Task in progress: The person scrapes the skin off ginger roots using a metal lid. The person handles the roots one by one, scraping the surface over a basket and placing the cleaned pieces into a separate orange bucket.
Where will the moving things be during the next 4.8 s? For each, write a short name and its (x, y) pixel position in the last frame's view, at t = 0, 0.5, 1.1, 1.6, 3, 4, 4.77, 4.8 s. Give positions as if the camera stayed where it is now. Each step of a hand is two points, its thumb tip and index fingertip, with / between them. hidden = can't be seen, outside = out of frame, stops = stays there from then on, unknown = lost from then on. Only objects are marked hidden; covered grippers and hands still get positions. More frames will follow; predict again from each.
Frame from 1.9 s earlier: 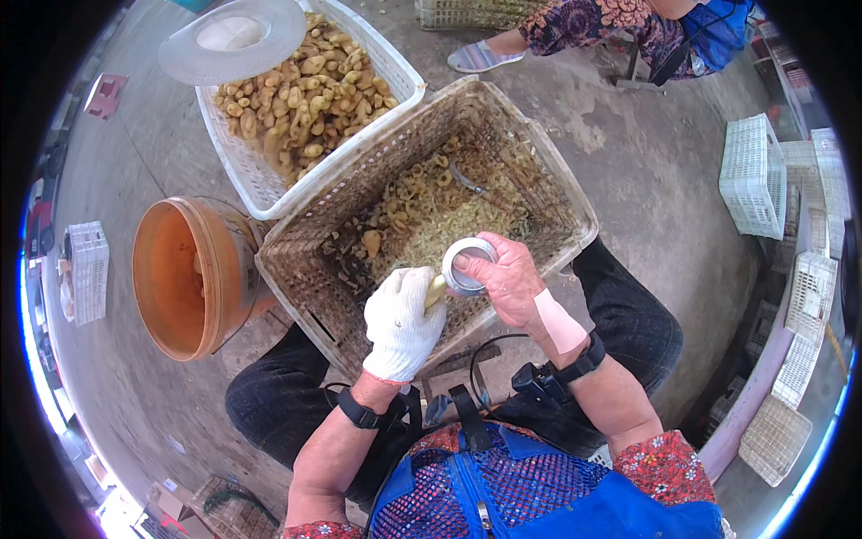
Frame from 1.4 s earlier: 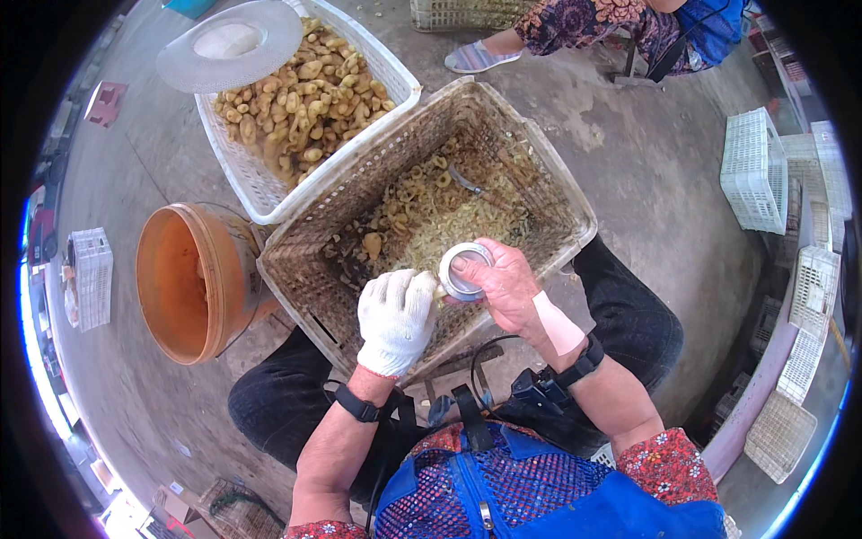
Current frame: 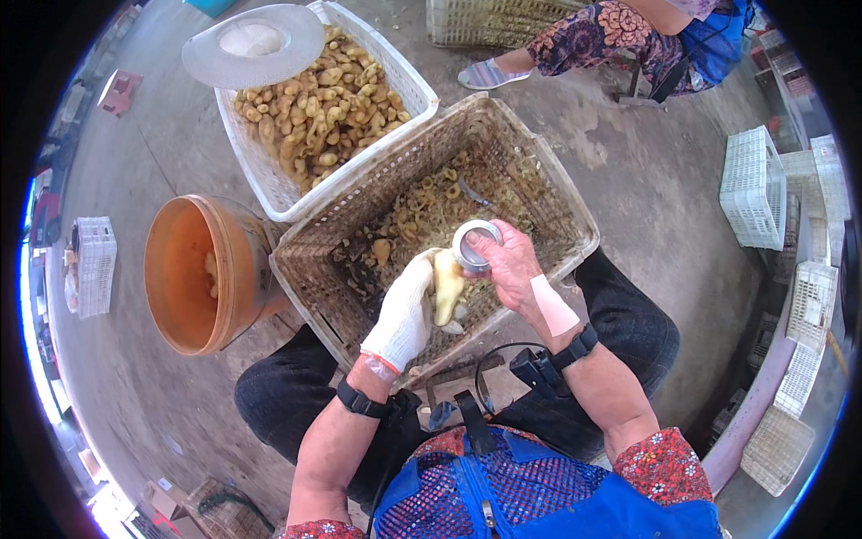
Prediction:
ginger root: (447, 284) (437, 296) (432, 302) (433, 310) (433, 295) (429, 292) (429, 291) (429, 285)
round metal lid: (477, 245) (457, 275) (453, 278) (451, 281) (498, 233) (473, 251) (494, 239) (495, 237)
left hand: (425, 258)/(445, 253) (426, 262)/(446, 276) (418, 269)/(450, 286) (421, 267)/(446, 281) (416, 265)/(445, 274) (408, 265)/(443, 278) (411, 265)/(447, 271) (411, 263)/(446, 270)
right hand: (469, 233)/(468, 229) (452, 275)/(452, 271) (445, 278)/(446, 275) (442, 279)/(442, 272) (490, 227)/(490, 227) (466, 247)/(464, 243) (487, 231)/(490, 222) (487, 232)/(491, 222)

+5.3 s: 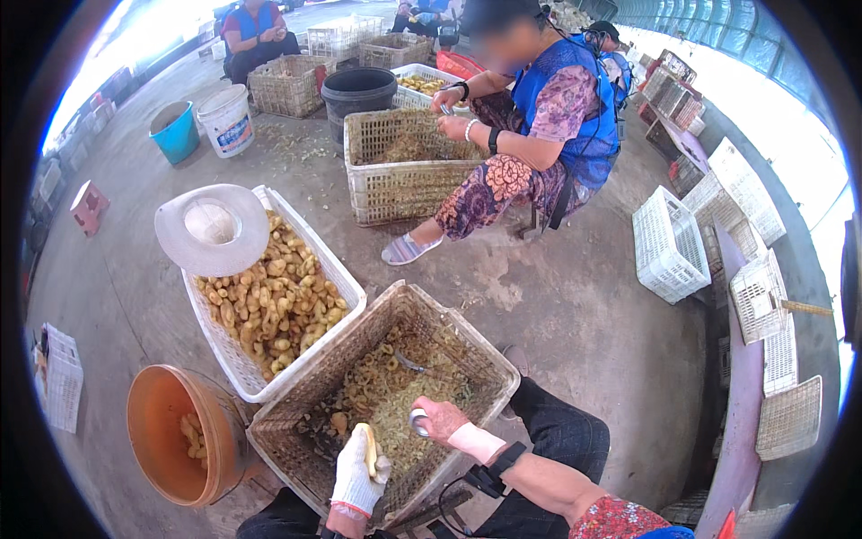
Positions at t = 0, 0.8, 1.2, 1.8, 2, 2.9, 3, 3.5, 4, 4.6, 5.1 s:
ginger root: (369, 449) (362, 446) (359, 445) (362, 453) (379, 457) (393, 463) (386, 465) stops
round metal lid: (420, 422) (391, 421) (372, 420) (406, 404) (405, 427) (421, 393) (412, 410) (413, 406) (420, 402) (404, 424) (410, 417)
left hand: (356, 431)/(369, 434) (353, 429)/(363, 441) (360, 444)/(375, 444) (340, 432)/(372, 427) (358, 438)/(384, 434) (372, 445)/(401, 445) (365, 442)/(396, 443) (366, 442)/(394, 441) (366, 441)/(396, 447) (364, 443)/(390, 446) (371, 444)/(392, 447)
right hand: (418, 418)/(417, 410) (405, 436)/(394, 423) (389, 428)/(382, 415) (398, 398)/(396, 389) (394, 422)/(392, 413) (407, 395)/(409, 390) (402, 406)/(401, 400) (405, 404)/(405, 397) (411, 398)/(411, 391) (397, 422)/(397, 415) (402, 414)/(401, 407)

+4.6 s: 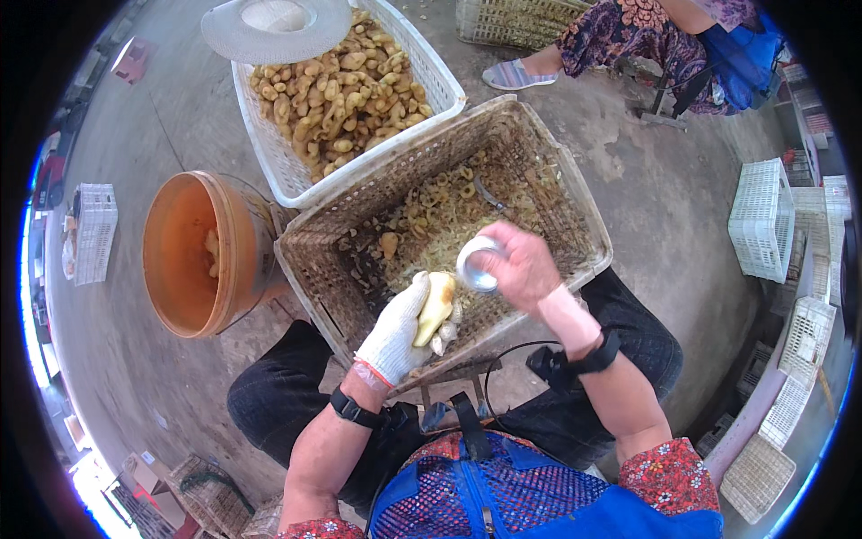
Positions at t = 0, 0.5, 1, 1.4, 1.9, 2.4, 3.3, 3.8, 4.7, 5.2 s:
ginger root: (435, 306) (437, 305) (439, 307) (442, 308) (438, 310) (455, 299) (443, 291) (450, 294) (442, 293) (436, 297)
round metal lid: (480, 263) (489, 256) (491, 258) (492, 254) (490, 256) (481, 283) (505, 247) (498, 250) (509, 238) (510, 241)
left hand: (420, 274)/(451, 286) (428, 278)/(453, 288) (427, 272)/(458, 282) (430, 278)/(461, 294) (427, 278)/(467, 301) (468, 318)/(471, 311) (446, 281)/(461, 274) (440, 271)/(466, 280) (452, 303)/(447, 281) (452, 305)/(446, 288)
right hand: (471, 258)/(473, 248) (481, 249)/(482, 239) (480, 252)/(483, 241) (486, 250)/(489, 241) (483, 249)/(485, 243) (471, 272)/(470, 265) (497, 236)/(496, 230) (490, 236)/(491, 232) (503, 229)/(505, 222) (505, 231)/(508, 226)

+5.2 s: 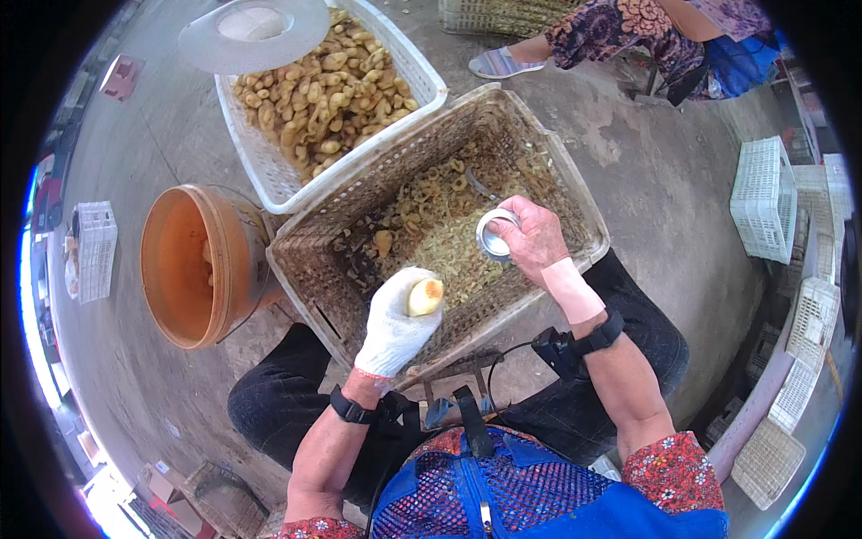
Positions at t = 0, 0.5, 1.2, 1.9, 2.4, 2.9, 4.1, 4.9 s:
ginger root: (424, 296) (422, 303) (390, 285) (412, 281) (429, 286) (429, 282) (424, 283) (418, 289)
round metal lid: (497, 234) (497, 237) (492, 260) stops
curved knife: (483, 190) (483, 190) (492, 198) (436, 222) (436, 301) (436, 297) (435, 297) (430, 280)
left hand: (440, 304)/(433, 287) (435, 305)/(431, 290) (411, 296)/(397, 274) (427, 288)/(412, 273) (445, 299)/(429, 283) (448, 297)/(430, 281) (434, 296)/(420, 275) (422, 292)/(413, 275)
right hand: (491, 225)/(494, 219) (489, 232)/(495, 224) (506, 217)/(507, 208) (467, 245)/(471, 233) (460, 304)/(464, 291) (462, 301)/(464, 289) (457, 300)/(460, 289) (452, 294)/(462, 285)

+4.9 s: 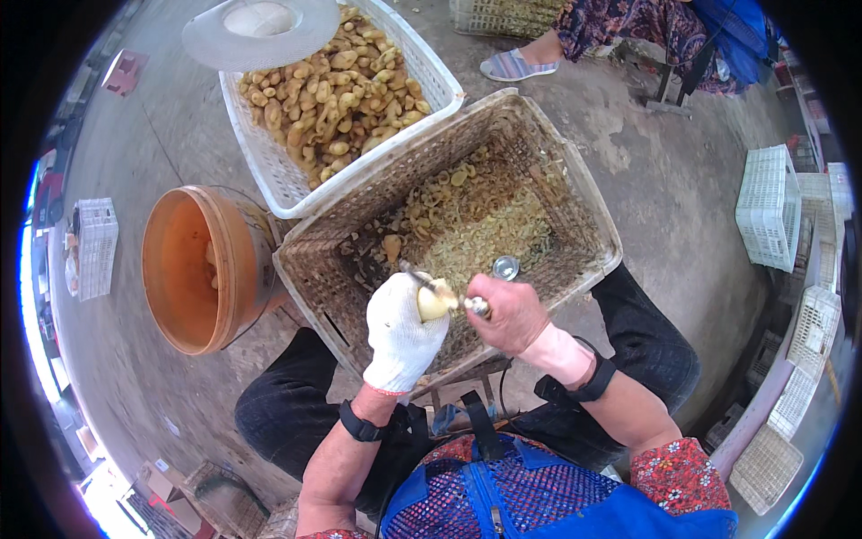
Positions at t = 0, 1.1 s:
ginger root: (434, 300) (418, 307)
curved knife: (448, 292) (490, 216)
right hand: (468, 306)/(478, 297) (471, 255)/(476, 252)

